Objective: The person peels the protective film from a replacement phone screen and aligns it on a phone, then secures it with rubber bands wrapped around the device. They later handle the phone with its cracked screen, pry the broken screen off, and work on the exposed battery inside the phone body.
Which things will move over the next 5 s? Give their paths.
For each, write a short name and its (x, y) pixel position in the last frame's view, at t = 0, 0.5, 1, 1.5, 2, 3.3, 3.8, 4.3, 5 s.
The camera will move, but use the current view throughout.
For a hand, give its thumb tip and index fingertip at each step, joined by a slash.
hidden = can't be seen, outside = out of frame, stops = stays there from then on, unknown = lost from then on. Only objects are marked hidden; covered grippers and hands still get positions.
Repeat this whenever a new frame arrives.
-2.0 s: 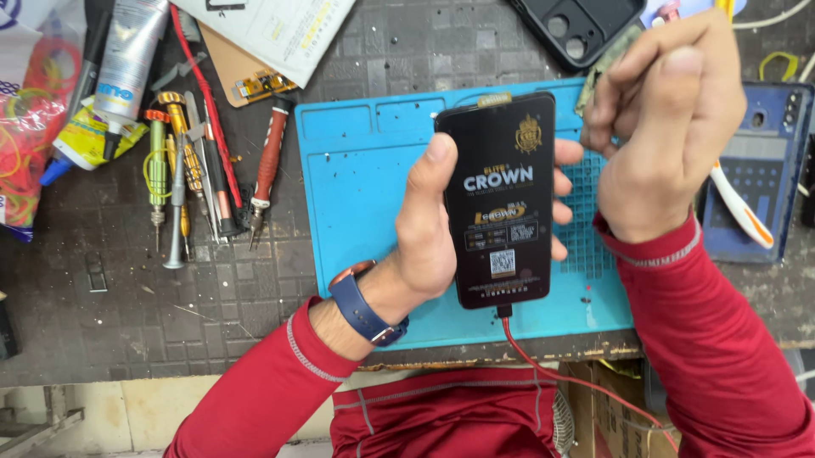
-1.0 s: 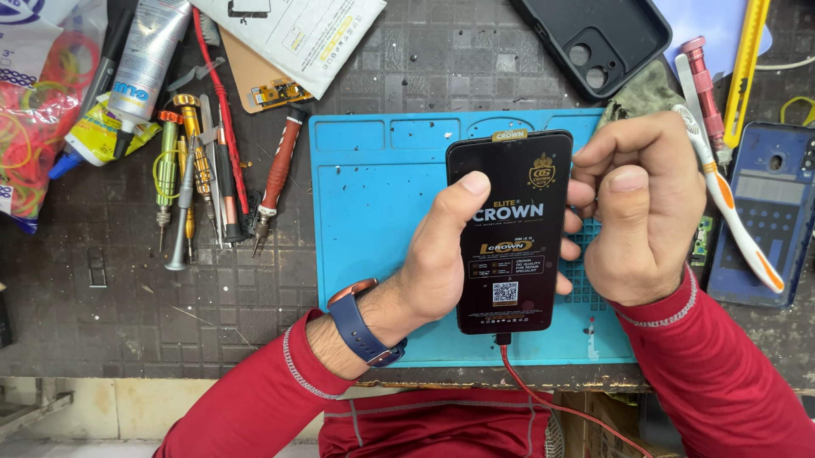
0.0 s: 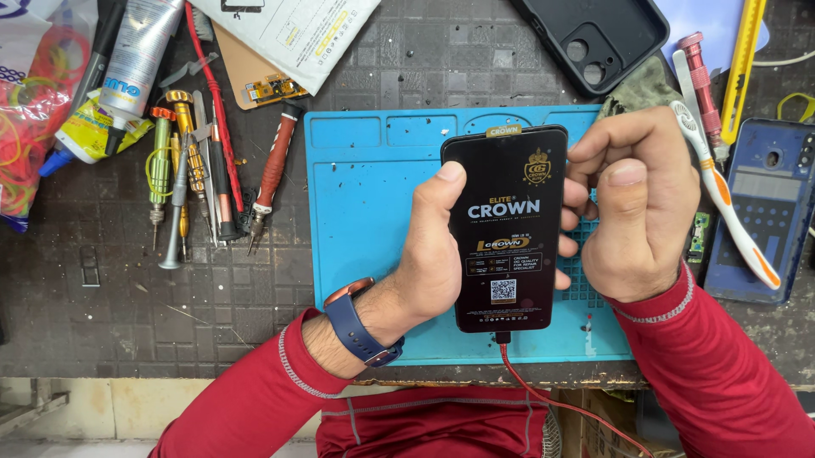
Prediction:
phone with black CROWN screen film: (504, 230) (492, 217) (493, 216) (488, 213) (487, 210) (487, 220) stops
left hand: (449, 156)/(561, 180) (430, 149)/(539, 156) (426, 153)/(538, 170) (449, 155)/(547, 163) (462, 164)/(533, 167) (496, 152)/(524, 178) (495, 155)/(521, 178) (499, 157)/(517, 184) (504, 156)/(520, 187)
right hand: (617, 169)/(597, 152) (489, 274)/(571, 129) (502, 254)/(565, 146) (634, 165)/(636, 138) (646, 142)/(659, 145) (552, 194)/(539, 192) (548, 197)/(533, 199) (541, 207)/(532, 210) (540, 209)/(536, 214)

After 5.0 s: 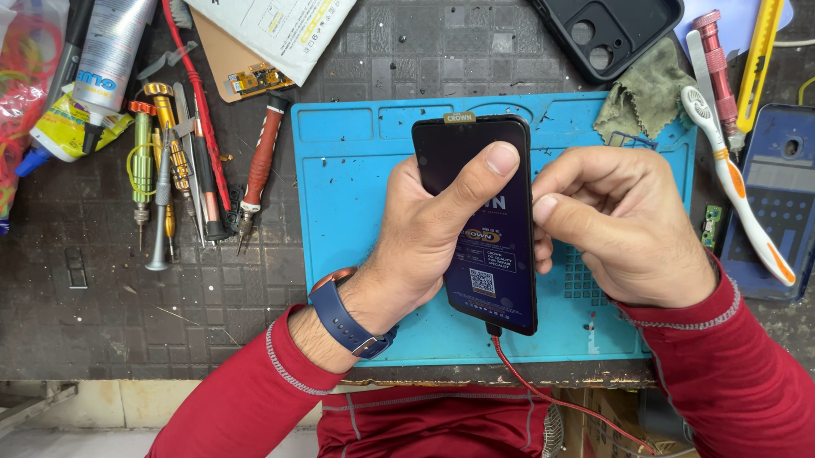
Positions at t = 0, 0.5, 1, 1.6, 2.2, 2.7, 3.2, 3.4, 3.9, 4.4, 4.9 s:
phone with black CROWN screen film: (481, 224) (481, 224) (482, 224) (483, 218) (481, 214) (485, 214) (486, 210) (487, 208) (495, 210) (496, 215) (501, 207)
left hand: (501, 152)/(520, 184) (500, 154)/(518, 184) (499, 151)/(518, 181) (484, 138)/(521, 176) (443, 120)/(523, 169) (418, 115)/(519, 161) (415, 121)/(510, 154) (418, 120)/(515, 167) (412, 124)/(520, 163) (401, 133)/(494, 142) (419, 134)/(515, 143)
right hand: (541, 206)/(537, 212) (542, 206)/(538, 212) (542, 201)/(537, 207) (542, 193)/(535, 201) (553, 177)/(535, 188) (553, 173)/(542, 186) (544, 190)/(541, 190) (544, 186)/(541, 185) (554, 193)/(552, 188) (559, 196)/(557, 196) (563, 180)/(554, 176)

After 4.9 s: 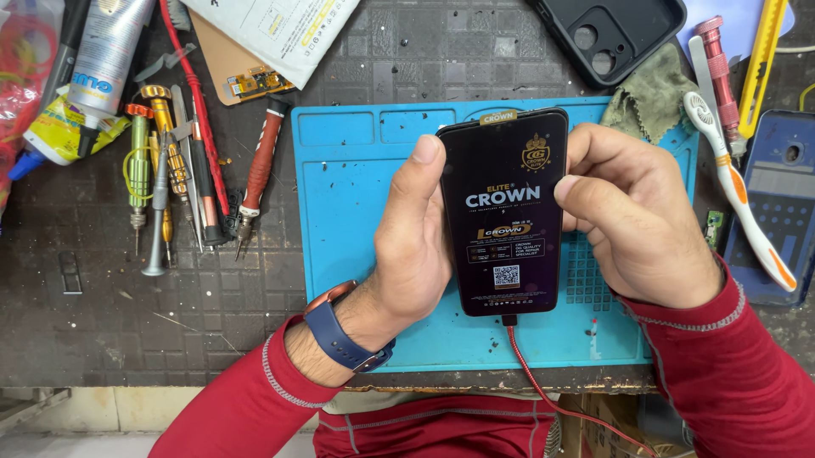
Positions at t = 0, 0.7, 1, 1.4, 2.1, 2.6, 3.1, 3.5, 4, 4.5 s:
phone with black CROWN screen film: (504, 214) (508, 214) (505, 213) (503, 213) (510, 211) (516, 211) (517, 203) (514, 196) (520, 191) (526, 201)
red charging cable: (560, 408) (560, 408) (560, 408) (560, 408) (560, 408) (560, 408) (560, 408) (560, 408) (643, 367) (624, 362)
left hand: (422, 141)/(519, 150) (433, 142)/(523, 141) (462, 152)/(527, 158) (481, 168)/(526, 158) (502, 175)/(530, 164) (514, 194)/(535, 166) (515, 189)/(530, 166) (509, 181)/(516, 160) (508, 180)/(514, 164) (515, 179)/(524, 164)
right hand: (566, 187)/(557, 183) (568, 181)/(560, 177) (568, 181)/(560, 177) (567, 183)/(560, 179) (571, 176)/(566, 175) (575, 168)/(571, 167) (609, 129)/(585, 144) (676, 207)/(720, 194) (572, 306)/(610, 294) (588, 310)/(620, 317)

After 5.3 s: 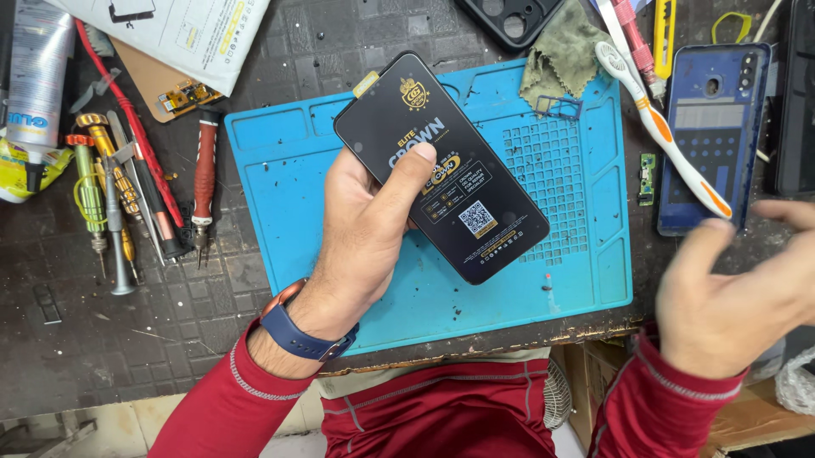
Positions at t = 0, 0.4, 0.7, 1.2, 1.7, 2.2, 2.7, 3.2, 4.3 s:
phone with black CROWN screen film: (442, 168) (438, 165) (433, 163) (430, 161) (364, 132) (403, 147) (460, 180) (553, 169) (542, 199)
red charging cable: (584, 355) (595, 375) hidden hidden hidden hidden hidden hidden hidden
blue phone back cover: (713, 140) (715, 140) (751, 167) (732, 185) (513, 191) (496, 209) (476, 202) (459, 195) (464, 229)
orange and white toothbrush: (661, 130) (685, 121) (757, 141) (736, 133) stops
left hand: (425, 151)/(432, 136) (421, 150)/(428, 133) (415, 146)/(425, 130) (412, 144)/(423, 128) (330, 112)/(343, 98) (375, 131)/(390, 117) (445, 195)/(459, 149) (406, 156)/(365, 147) (427, 180)/(415, 143)
right hand: (709, 251)/(736, 243) (669, 251)/(686, 249) (767, 283)/(732, 294) (803, 316)/(734, 321) (529, 280)/(559, 284) (456, 284)/(517, 252) (493, 256)/(491, 204) (573, 232)/(572, 190) (546, 247)/(591, 199)

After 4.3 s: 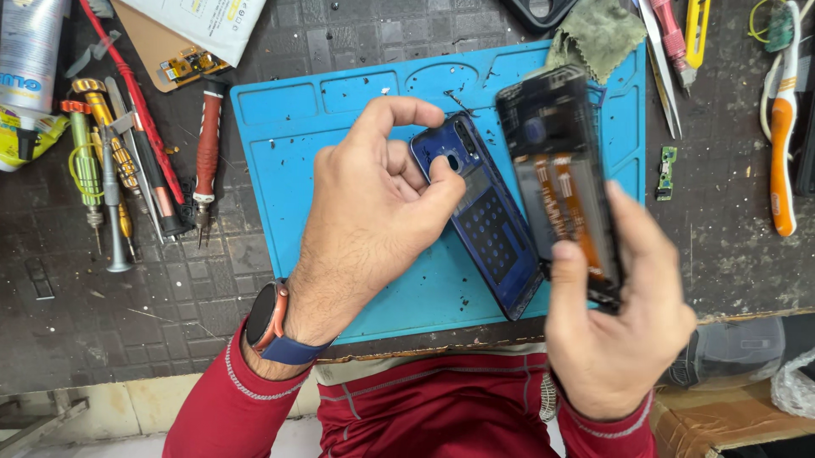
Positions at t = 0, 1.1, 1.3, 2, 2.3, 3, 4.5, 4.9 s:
phone with black CROWN screen film: (564, 188) (500, 199) (503, 199) (501, 202) (563, 184) (473, 208) (490, 226) (494, 213)
blue phone back cover: (481, 216) (477, 209) (482, 209) (491, 208) (537, 184) hidden hidden hidden
left hand: (445, 163)/(433, 123) (454, 144)/(448, 117) (458, 142)/(454, 112) (467, 145)/(461, 103) (494, 169)/(466, 94) (429, 123)/(468, 145) (461, 145)/(493, 157) (446, 120)/(491, 102)
right hand: (565, 239)/(617, 190) (534, 267)/(534, 194) (535, 266)/(537, 195) (512, 257)/(529, 197) (546, 237)/(583, 195) (497, 252)/(474, 231) (535, 213)/(531, 206) (549, 199)/(545, 192)

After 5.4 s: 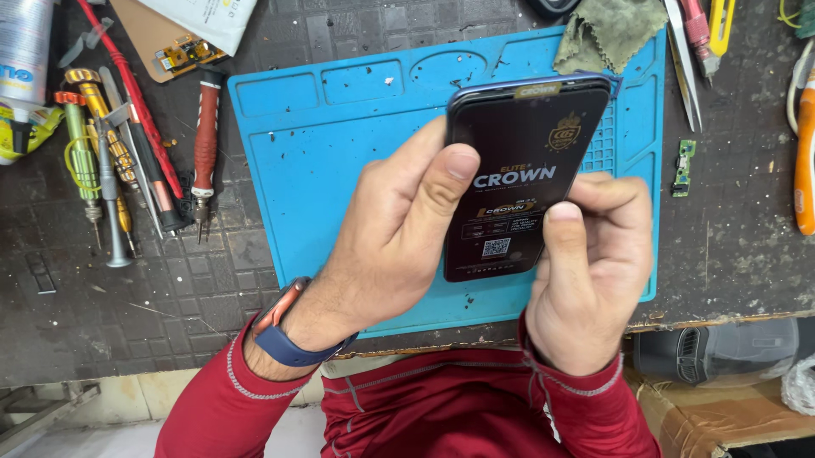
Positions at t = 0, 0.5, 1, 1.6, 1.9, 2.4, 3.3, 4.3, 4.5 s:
phone with black CROWN screen film: (516, 184) (552, 211) (575, 211) (575, 225) (538, 232) (520, 229) (509, 220) (487, 207) (484, 200)
blue phone back cover: hidden (570, 149) (575, 196) (581, 218) (538, 224) (520, 220) (508, 213) hidden hidden
left hand: (463, 157)/(497, 139) (529, 204)/(537, 153) (534, 237)/(537, 191) (564, 246)/(546, 225) (535, 268)/(534, 205) (442, 253)/(458, 201) (443, 245)/(442, 206) (446, 134)/(540, 161) (436, 124)/(534, 157)
right hand: (561, 200)/(571, 202) (634, 182)/(638, 150) (616, 214)/(668, 175) (601, 234)/(637, 209) (570, 232)/(593, 208) (568, 228)/(590, 203) (550, 222)/(578, 208) (551, 109)/(565, 94) (556, 101)/(572, 95)

